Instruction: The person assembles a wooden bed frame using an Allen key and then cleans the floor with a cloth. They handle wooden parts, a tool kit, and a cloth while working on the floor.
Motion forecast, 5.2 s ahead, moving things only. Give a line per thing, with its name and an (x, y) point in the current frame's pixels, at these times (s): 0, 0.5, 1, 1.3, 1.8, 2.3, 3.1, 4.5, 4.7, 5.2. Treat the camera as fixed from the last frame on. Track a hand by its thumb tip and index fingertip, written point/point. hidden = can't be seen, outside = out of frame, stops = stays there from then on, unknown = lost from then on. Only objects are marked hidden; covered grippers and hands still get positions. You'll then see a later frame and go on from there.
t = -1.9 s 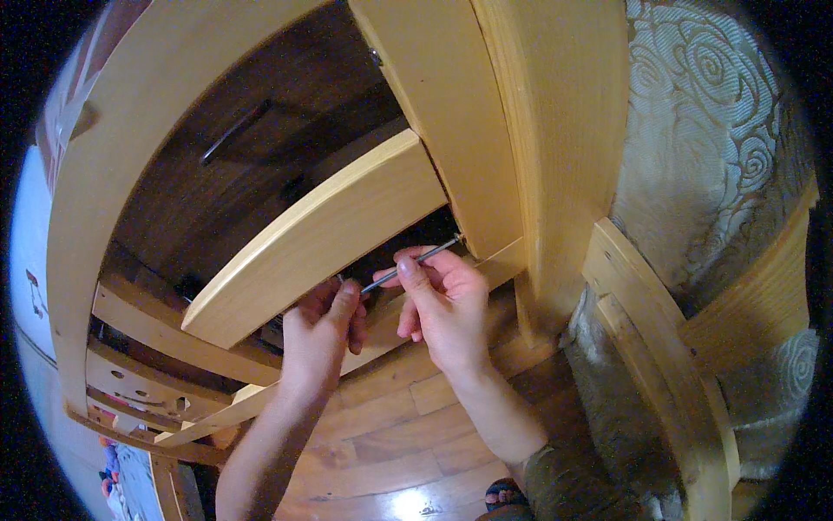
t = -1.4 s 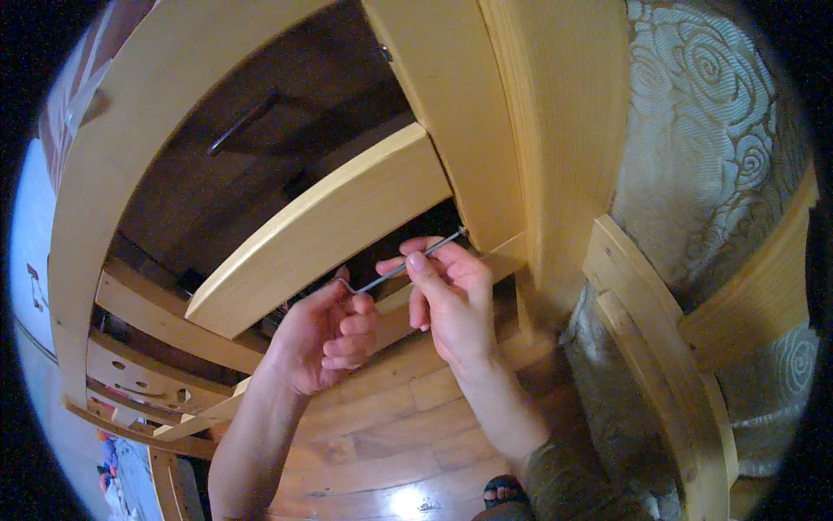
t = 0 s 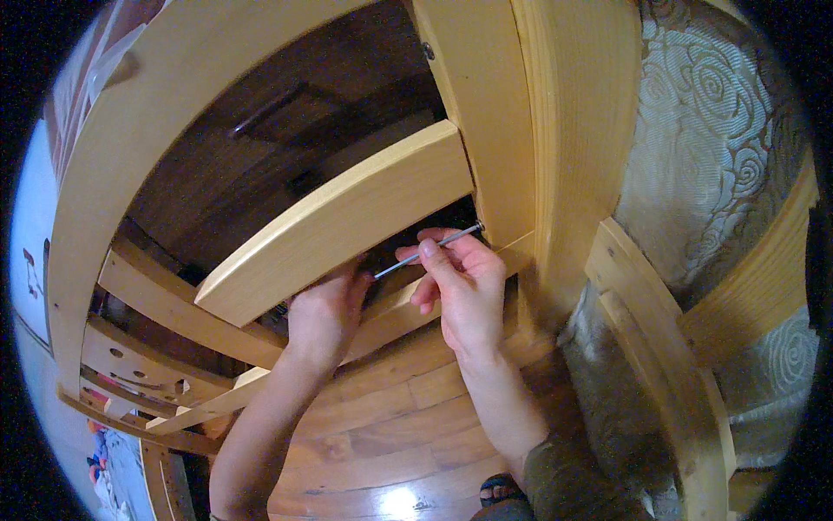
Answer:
metal Allen key: (422, 254) (425, 248) (418, 255) (422, 255) (427, 259) (429, 263) (435, 261) outside outside outside
dark gray cloth: hidden hidden hidden hidden hidden hidden hidden outside (263, 496) (311, 382)
left hand: (358, 277)/(355, 267) (372, 262)/(381, 264) (361, 268)/(382, 296) (360, 267)/(369, 288) (394, 296)/(391, 314) (408, 295)/(411, 313) (393, 305)/(401, 331) outside outside outside
right hand: (428, 238)/(421, 237) (433, 239)/(424, 243) (431, 244)/(422, 245) (429, 246)/(420, 244) (429, 244)/(422, 246) (435, 247)/(428, 245) (433, 250)/(437, 249) outside (265, 498)/(254, 482) (306, 398)/(310, 378)

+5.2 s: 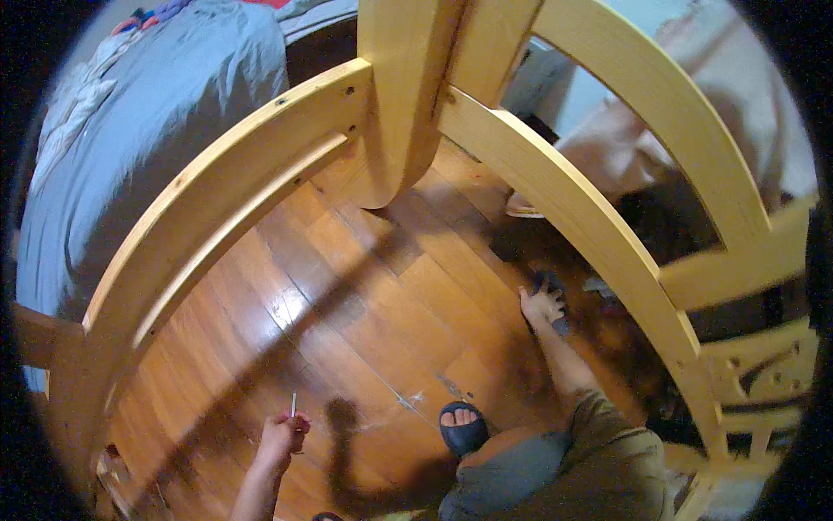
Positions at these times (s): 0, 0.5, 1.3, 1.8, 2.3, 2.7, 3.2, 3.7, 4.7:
metal Allen key: (294, 412) (347, 404) (370, 404) (372, 405) (373, 403) (351, 421) (297, 455) outside (242, 516)
dark gray cloth: (552, 294) (440, 243) (463, 242) (480, 164) (345, 268) (324, 237) (225, 393) (320, 321) (305, 449)
left hand: (302, 421)/(306, 421) (351, 411)/(335, 389) (356, 417)/(347, 388) (358, 421)/(349, 391) (360, 417)/(350, 393) (351, 431)/(343, 414) (298, 467)/(290, 457) outside outside/(239, 519)
right hand: (525, 292)/(549, 287) (446, 238)/(441, 221) (457, 260)/(459, 232) (475, 171)/(487, 156) (342, 283)/(340, 261) (321, 238)/(321, 214) (247, 389)/(225, 373) (332, 359)/(319, 335) (325, 457)/(302, 440)

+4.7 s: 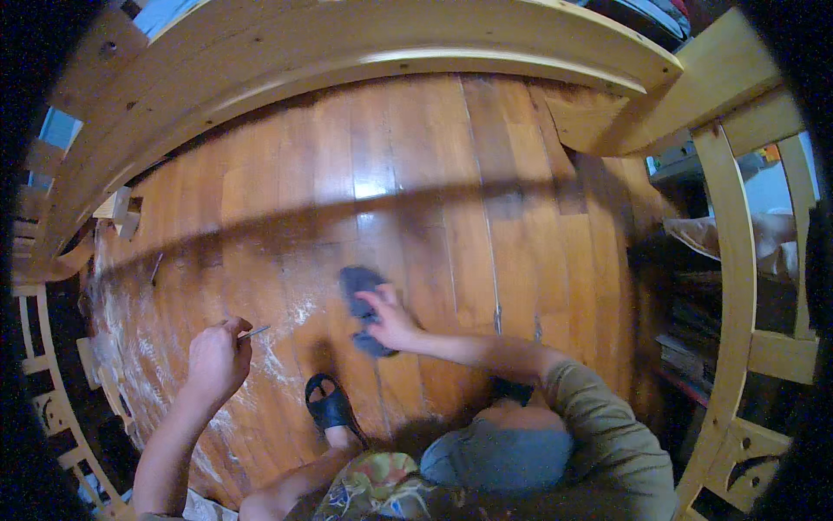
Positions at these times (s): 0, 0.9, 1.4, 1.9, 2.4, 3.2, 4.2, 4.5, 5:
metal Allen key: (250, 333) (231, 305) (273, 268) (307, 257) (346, 235) hidden hidden (389, 258) (364, 255)
dark gray cloth: (366, 305) (266, 274) (547, 253) (385, 122) (398, 108) (414, 92) (481, 111) (496, 117) (261, 168)
left hand: (240, 346)/(244, 335) (233, 306)/(236, 297) (273, 274)/(279, 270) (309, 268)/(301, 248) (333, 246)/(337, 211) (337, 251)/(339, 236) (340, 249)/(338, 253) (367, 266)/(364, 265) (352, 268)/(346, 252)
right hand: (379, 324)/(370, 294) (289, 273)/(281, 243) (535, 229)/(556, 220) (381, 155)/(378, 129) (377, 123)/(383, 113) (454, 95)/(458, 87) (380, 140)/(382, 126) (493, 100)/(501, 94) (282, 165)/(266, 151)

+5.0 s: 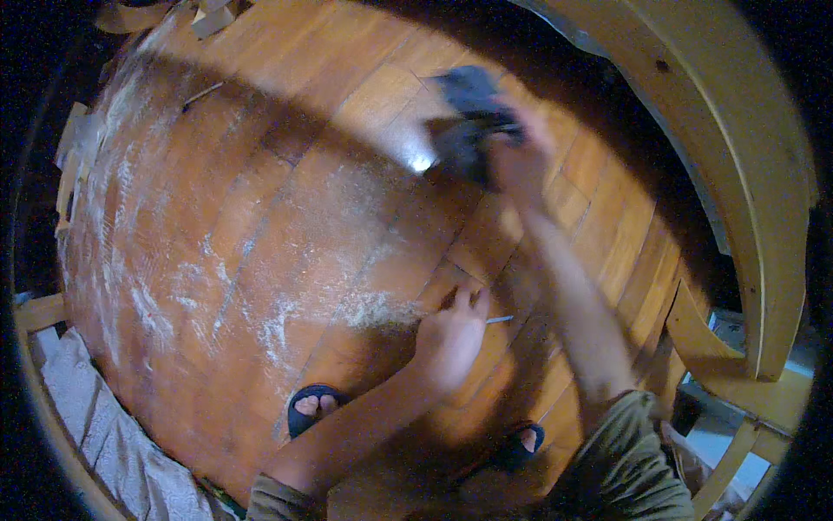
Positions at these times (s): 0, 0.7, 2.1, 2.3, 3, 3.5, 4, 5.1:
metal Allen key: (496, 319) (474, 287) (259, 431) (169, 416) (217, 330) (199, 294) (153, 291) (417, 352)
dark gray cloth: (474, 115) (550, 91) (584, 183) (621, 257) (601, 270) (266, 252) (524, 298) (673, 386)
left hand: (471, 319)/(476, 296) (506, 284)/(503, 261) (226, 434)/(225, 420) (151, 417)/(145, 404) (215, 338)/(221, 323) (195, 299)/(199, 284) (161, 284)/(160, 269) (403, 365)/(414, 347)
right hand: (500, 140)/(501, 106) (548, 76)/(562, 75) (579, 214)/(589, 183) (600, 267)/(616, 255) (585, 301)/(610, 274) (268, 293)/(269, 256) (499, 302)/(521, 290) (670, 388)/(682, 383)

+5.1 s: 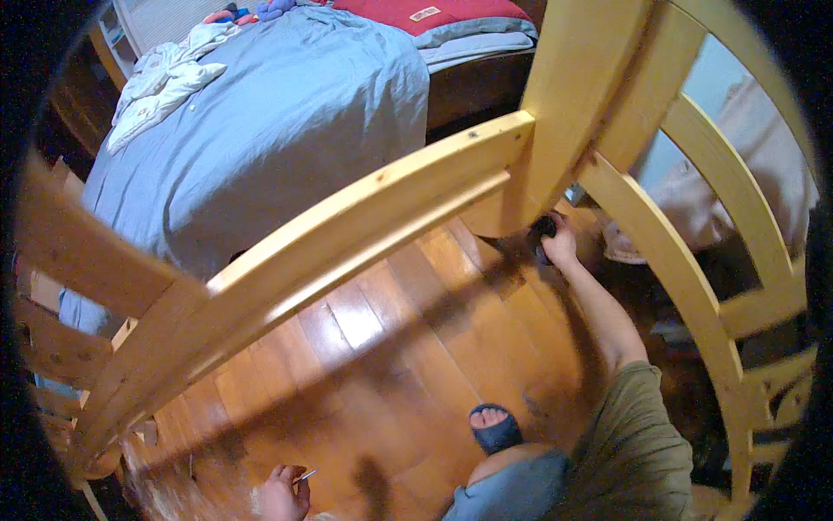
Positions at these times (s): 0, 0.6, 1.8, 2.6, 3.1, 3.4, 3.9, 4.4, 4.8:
metal Allen key: (302, 477) hidden outside outside outside outside outside outside outside
dark gray cloth: (544, 233) hidden (224, 482) (213, 433) (190, 396) (178, 373) (188, 370) (180, 509) outside
left hand: (301, 485)/(300, 476) (339, 483)/(329, 479) outside outside outside outside outside outside outside
right hand: (544, 239)/(548, 219) (550, 207)/(556, 200) (245, 489)/(221, 473) (227, 441)/(209, 430) (264, 306)/(251, 293) (188, 377)/(176, 368) (207, 378)/(191, 371) (199, 507)/(182, 507) outside

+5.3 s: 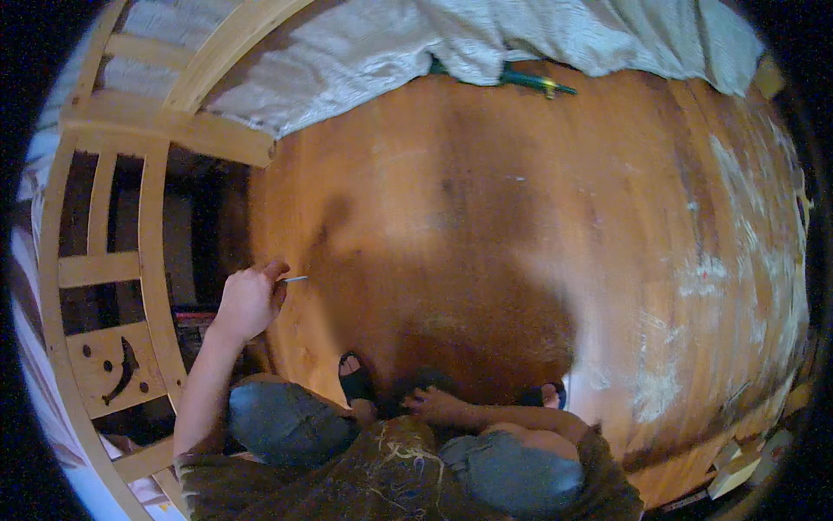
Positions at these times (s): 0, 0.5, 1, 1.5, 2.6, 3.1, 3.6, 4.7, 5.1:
metal Allen key: (290, 279) (261, 296) (253, 318) (247, 335) (313, 303) (331, 254) (330, 259) (335, 261) (338, 265)
dark gray cloth: (416, 392) (553, 209) (306, 390) (473, 178) (598, 183) (356, 319) (497, 226) (472, 393) (594, 275)
left hand: (277, 286)/(280, 273) (260, 299)/(260, 295) (239, 343)/(237, 340) (256, 333)/(243, 328) (315, 308)/(309, 296) (332, 259)/(326, 248) (338, 276)/(332, 259) stops
right hand: (424, 411)/(411, 406) (572, 248)/(553, 219) (312, 391)/(302, 386) (474, 209)/(468, 184) (585, 195)/(591, 172) (352, 334)/(348, 324) (487, 268)/(491, 245) (475, 405)/(477, 395) (613, 321)/(598, 294)

